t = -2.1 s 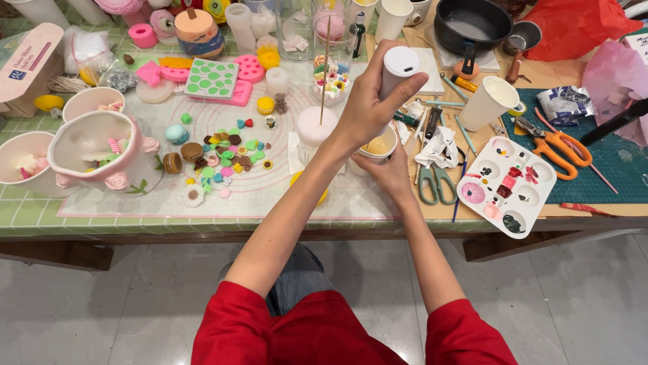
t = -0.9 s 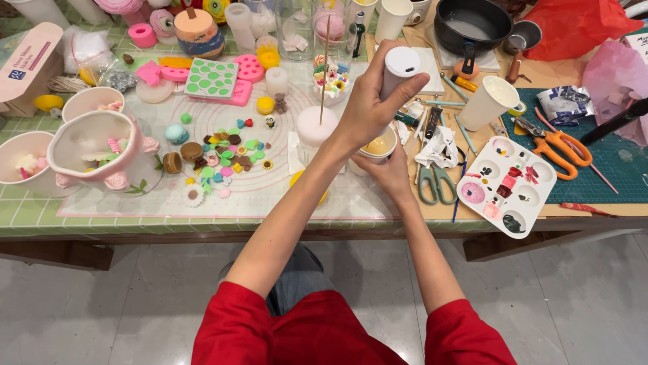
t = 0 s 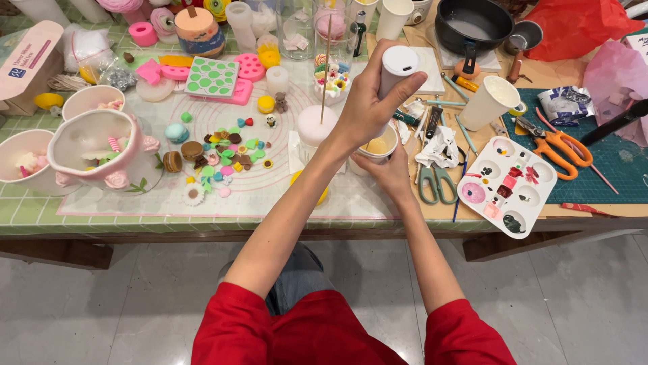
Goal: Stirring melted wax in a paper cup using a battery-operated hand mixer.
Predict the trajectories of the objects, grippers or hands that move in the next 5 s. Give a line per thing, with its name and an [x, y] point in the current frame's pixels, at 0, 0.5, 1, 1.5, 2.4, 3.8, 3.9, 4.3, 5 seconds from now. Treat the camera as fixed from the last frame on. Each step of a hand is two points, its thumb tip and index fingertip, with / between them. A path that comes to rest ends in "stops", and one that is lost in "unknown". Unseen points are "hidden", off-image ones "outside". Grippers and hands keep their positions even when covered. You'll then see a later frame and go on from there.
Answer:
right hand: [353, 155]/[377, 119] [353, 156]/[375, 121] [353, 156]/[377, 119] [354, 155]/[375, 122] [354, 154]/[375, 123] [352, 160]/[384, 121] [352, 162]/[383, 128] [359, 163]/[382, 141] [358, 164]/[384, 142]

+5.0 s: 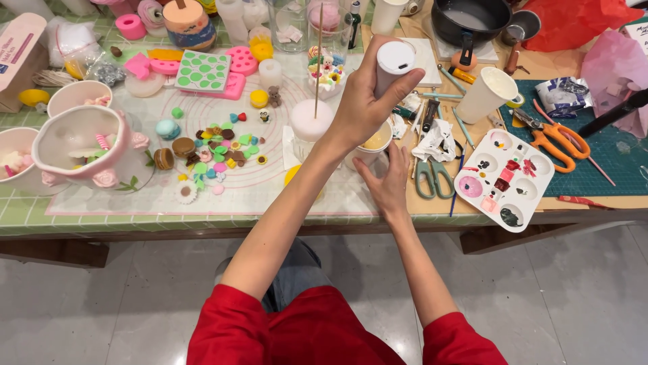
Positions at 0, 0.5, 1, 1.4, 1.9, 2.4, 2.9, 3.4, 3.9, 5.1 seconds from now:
left hand: [418, 77]/[403, 58] [412, 73]/[399, 52] stops

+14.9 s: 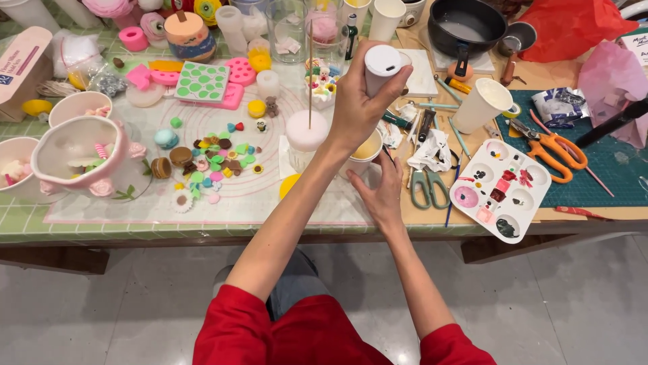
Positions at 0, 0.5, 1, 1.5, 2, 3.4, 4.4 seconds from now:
white battery hand mixer: [381, 73] [378, 71] [376, 72] [377, 74] [380, 78] [369, 73] [365, 72]
left hand: [408, 73]/[393, 54] [405, 70]/[389, 52] [405, 72]/[387, 55] [405, 74]/[390, 56] [409, 75]/[393, 60] [397, 71]/[381, 58] [392, 71]/[377, 54]

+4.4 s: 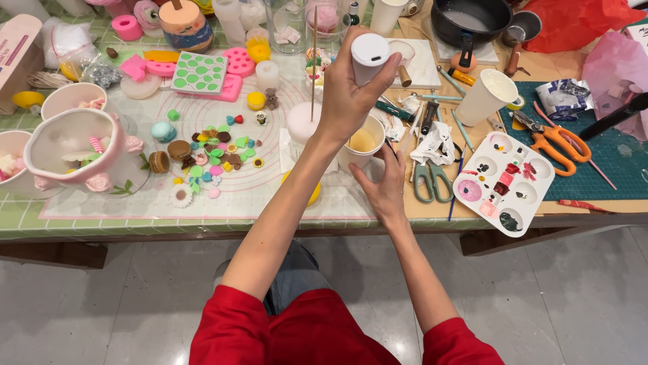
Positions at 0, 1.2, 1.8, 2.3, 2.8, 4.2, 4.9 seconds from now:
white battery hand mixer: [369, 62] [375, 63] [381, 63] stops
left hand: [397, 61]/[381, 43] [402, 60]/[387, 47] [410, 61]/[393, 47] stops
right hand: [350, 168]/[371, 142] [339, 150]/[364, 114] [339, 149]/[362, 118] [339, 149]/[362, 116] [339, 148]/[362, 115] [339, 150]/[361, 117] [337, 154]/[361, 118]

